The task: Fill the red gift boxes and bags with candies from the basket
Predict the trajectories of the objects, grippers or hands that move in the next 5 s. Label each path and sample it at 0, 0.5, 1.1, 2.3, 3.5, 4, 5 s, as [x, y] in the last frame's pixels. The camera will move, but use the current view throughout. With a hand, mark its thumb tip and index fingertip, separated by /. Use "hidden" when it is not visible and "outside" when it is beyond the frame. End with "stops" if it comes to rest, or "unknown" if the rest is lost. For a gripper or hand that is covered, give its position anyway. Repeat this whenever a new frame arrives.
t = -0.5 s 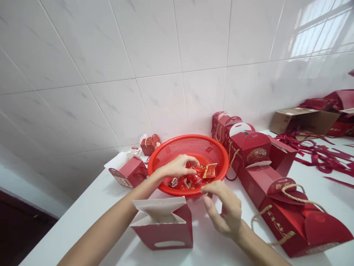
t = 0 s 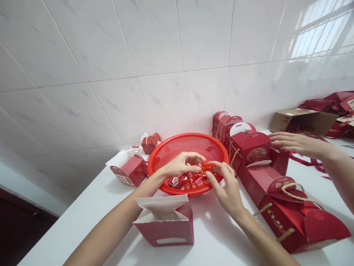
bunch of red wrapped candies: [207, 167] [208, 167] [210, 169] [213, 171] [217, 167] [219, 170] [216, 170]
left hand: [203, 170]/[205, 164] [199, 164]/[199, 159] [205, 164]/[205, 162] [211, 164]/[213, 162] [217, 170]/[218, 162] [202, 171]/[207, 169] [198, 165]/[206, 161]
right hand: [208, 172]/[208, 166] [217, 168]/[215, 169] [207, 173]/[206, 163] [210, 171]/[212, 164] [209, 171]/[211, 167] [216, 166]/[218, 172] [212, 170]/[212, 168]

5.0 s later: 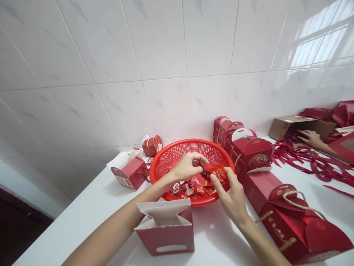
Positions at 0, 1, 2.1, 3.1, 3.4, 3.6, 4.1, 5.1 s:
red plastic basket: [192, 171] [192, 171] [192, 171] [192, 157] [194, 157] [196, 157] [200, 155] [202, 155]
bunch of red wrapped candies: [217, 174] [214, 177] [211, 166] [212, 169] [210, 170] [210, 172] [209, 173] [209, 175]
left hand: [199, 169]/[207, 165] [209, 167]/[210, 169] [204, 152]/[200, 149] [211, 167]/[209, 170] [211, 168]/[209, 169] [211, 170]/[209, 170] [208, 175]/[208, 176] [188, 167]/[193, 163]
right hand: [213, 175]/[214, 173] [207, 180]/[208, 173] [204, 155]/[206, 156] [206, 164]/[209, 167] [206, 165]/[208, 167] stops

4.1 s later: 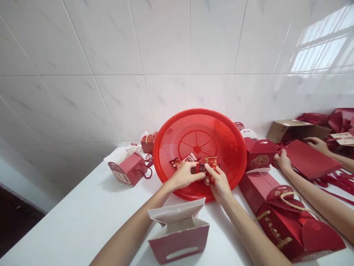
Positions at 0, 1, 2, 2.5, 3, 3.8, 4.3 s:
red plastic basket: [200, 154] [202, 154] [191, 152] [190, 151] [180, 142] [179, 134] [185, 133]
bunch of red wrapped candies: [209, 172] [208, 174] [201, 177] [199, 186] [202, 195] [200, 196] [199, 196]
left hand: [207, 174]/[207, 175] [187, 165]/[192, 162] [185, 170]/[182, 169] [184, 170]/[182, 167] [183, 159]/[179, 158] [184, 154]/[183, 153] [180, 154]/[181, 149]
right hand: [205, 164]/[206, 169] [205, 164]/[207, 169] [195, 176]/[193, 175] [193, 188]/[192, 186] [195, 198]/[194, 196] [192, 197]/[192, 198] [191, 197]/[192, 198]

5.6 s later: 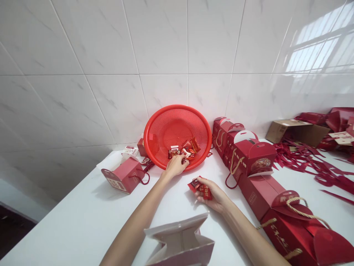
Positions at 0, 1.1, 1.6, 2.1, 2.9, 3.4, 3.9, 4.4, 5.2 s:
bunch of red wrapped candies: hidden hidden hidden [210, 179] [211, 181] [212, 185] [212, 184] [209, 186] [208, 186]
left hand: [187, 162]/[188, 161] [190, 163]/[193, 163] [194, 162]/[194, 155] [199, 162]/[195, 157] [206, 170]/[203, 171] [182, 148]/[181, 151] [203, 164]/[199, 168] [184, 142]/[183, 144] [192, 159]/[196, 157]

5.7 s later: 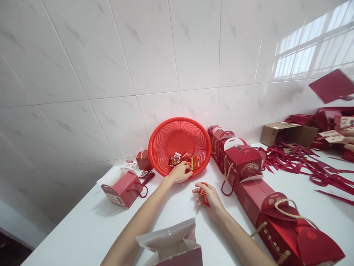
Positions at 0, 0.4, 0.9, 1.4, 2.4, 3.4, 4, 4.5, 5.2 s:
red gift box with window: [174, 249] [174, 249] [174, 249] [174, 249] [168, 246] [176, 215] [179, 210] [182, 209] [184, 204]
bunch of red wrapped candies: [204, 194] [205, 195] [205, 195] [204, 194] [197, 203] [203, 192] [206, 188] [190, 180] hidden
small handful of red candies: [188, 170] [188, 171] [179, 167] [164, 185] [163, 199] hidden hidden hidden hidden
left hand: [191, 173]/[192, 174] [191, 178]/[195, 170] [185, 168]/[186, 164] [173, 190]/[178, 177] [174, 204]/[185, 199] [167, 182]/[186, 169] [176, 180]/[183, 183] [179, 192]/[184, 180] [177, 202]/[186, 185]
right hand: [195, 183]/[197, 185] [196, 183]/[197, 185] [196, 183]/[197, 185] [198, 182]/[196, 183] [187, 221]/[180, 206] [189, 193]/[189, 195] [192, 189]/[194, 191] [187, 156]/[189, 161] [160, 236]/[155, 243]

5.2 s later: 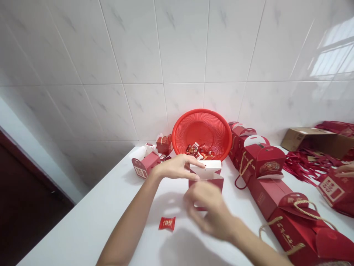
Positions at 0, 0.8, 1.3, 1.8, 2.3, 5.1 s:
red gift box with window: [206, 182] [207, 193] [207, 194] [207, 195] [207, 198] [291, 167]
red plastic basket: [202, 137] [202, 137] [201, 137] [201, 152] [202, 156] [202, 156]
red wrapped candy: [167, 223] [199, 172] hidden hidden hidden hidden
left hand: [200, 180]/[207, 168] [202, 181]/[210, 174] [199, 183]/[208, 177] [201, 186]/[211, 179] [205, 187]/[212, 182] [194, 166]/[195, 167]
right hand: [189, 200]/[185, 204] [207, 179]/[198, 181] [215, 151]/[221, 149] [219, 162]/[224, 161] [215, 183]/[216, 165] [297, 150]/[299, 151]

